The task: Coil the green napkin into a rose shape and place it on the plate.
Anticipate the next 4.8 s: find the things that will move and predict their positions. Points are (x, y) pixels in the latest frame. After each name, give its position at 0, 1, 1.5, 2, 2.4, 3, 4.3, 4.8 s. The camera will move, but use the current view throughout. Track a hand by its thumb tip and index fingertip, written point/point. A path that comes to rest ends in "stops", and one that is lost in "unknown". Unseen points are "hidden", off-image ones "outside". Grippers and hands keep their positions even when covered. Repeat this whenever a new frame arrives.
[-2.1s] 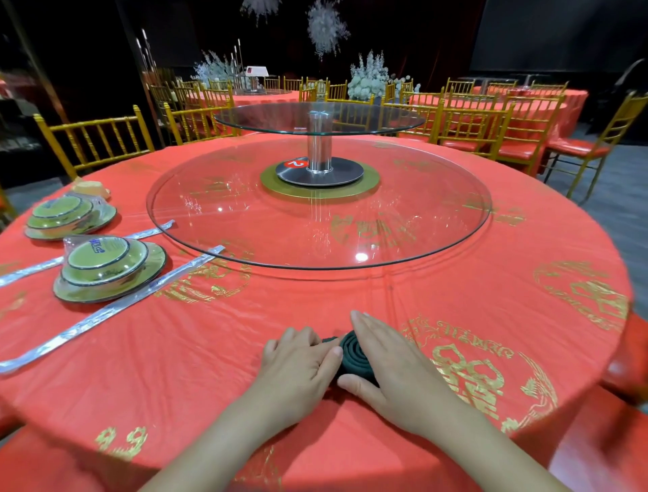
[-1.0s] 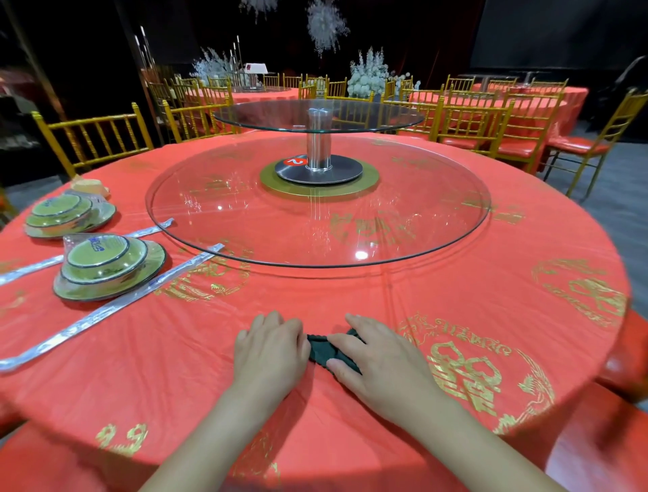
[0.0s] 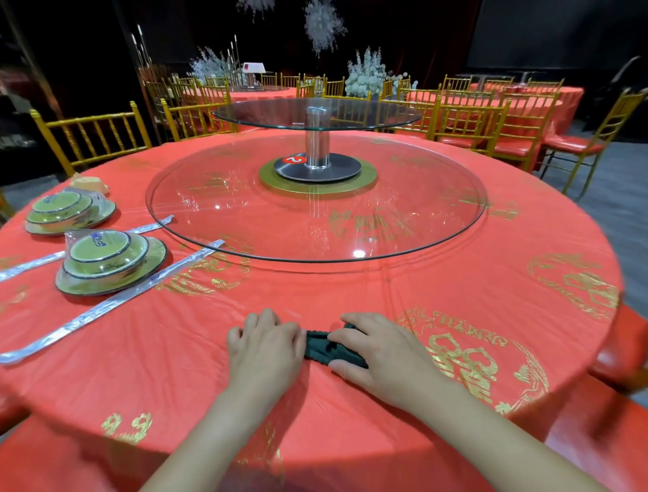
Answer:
dark green rolled napkin: (331, 348) (376, 343) (376, 345) (352, 344) (356, 345) (348, 344) (346, 345) (360, 344)
left hand: (302, 326)/(292, 334) (388, 356)/(366, 300) (390, 370)/(365, 296) (280, 297)/(299, 290) (329, 320)/(318, 332) (334, 308)/(329, 315) (335, 309)/(327, 318) (332, 296)/(328, 304)
right hand: (329, 361)/(326, 331) (391, 329)/(419, 349) (395, 322)/(411, 320) (349, 365)/(347, 296) (353, 361)/(356, 307) (336, 353)/(344, 314) (331, 361)/(341, 318) (413, 316)/(409, 307)

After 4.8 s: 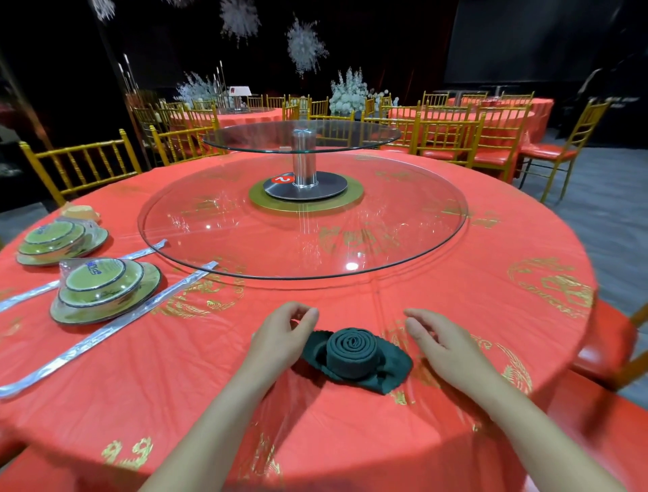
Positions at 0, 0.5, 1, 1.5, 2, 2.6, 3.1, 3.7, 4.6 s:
dark green rolled napkin: (353, 356) (357, 357) (342, 356) (336, 351) (332, 354) (336, 350) (340, 354) (347, 351) (261, 340)
left hand: (324, 311)/(321, 319) (358, 354)/(326, 318) (326, 360)/(314, 380) (318, 347)/(313, 360) (308, 348)/(302, 351) (311, 312)/(301, 326) (313, 316)/(301, 320) (339, 337)/(328, 350) (243, 318)/(254, 325)
right hand: (402, 326)/(398, 317) (375, 341)/(382, 327) (345, 379)/(327, 318) (333, 370)/(319, 326) (331, 372)/(317, 329) (333, 372)/(327, 320) (350, 388)/(334, 337) (353, 368)/(353, 328) (252, 322)/(261, 331)

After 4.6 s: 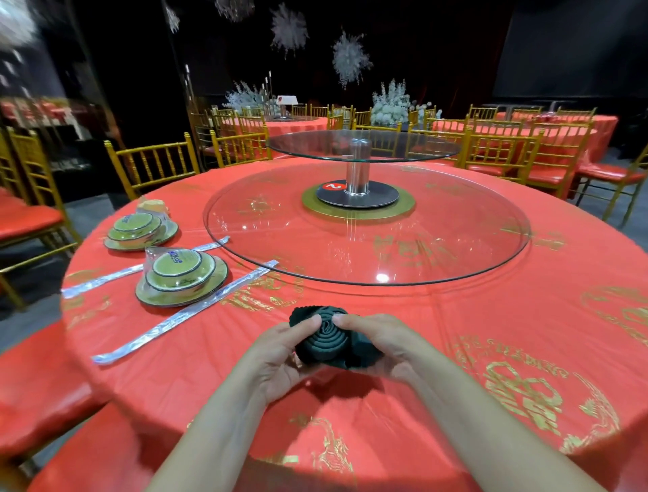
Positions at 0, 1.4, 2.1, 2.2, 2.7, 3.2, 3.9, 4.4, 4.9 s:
dark green rolled napkin: (331, 339) (241, 318) (241, 317) (239, 316) stops
left hand: (316, 315)/(322, 323) (235, 301)/(222, 307) (217, 304)/(226, 297) (216, 304)/(228, 296) (214, 319)/(220, 299) (216, 298)/(209, 300) (215, 288)/(209, 291) (229, 290)/(226, 300) (218, 296)/(215, 303)
right hand: (325, 321)/(329, 330) (241, 328)/(243, 294) (262, 341)/(255, 296) (246, 340)/(236, 296) (243, 345)/(235, 306) stops

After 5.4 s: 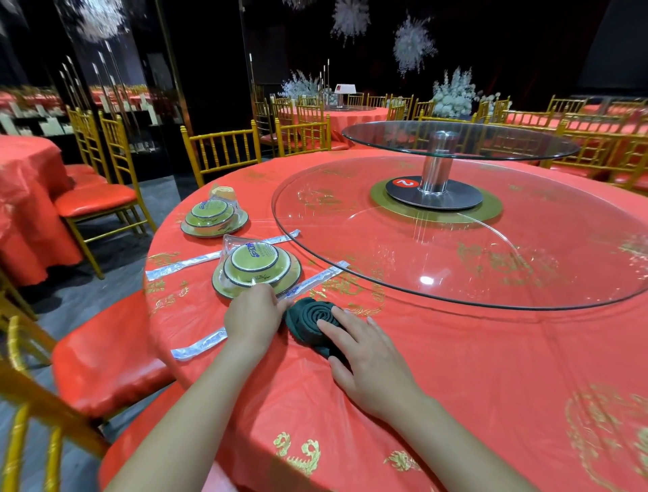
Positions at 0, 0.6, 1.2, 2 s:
left hand: (284, 299)/(268, 312) (292, 329)/(305, 311) (288, 292)/(281, 328) (282, 303)/(264, 324)

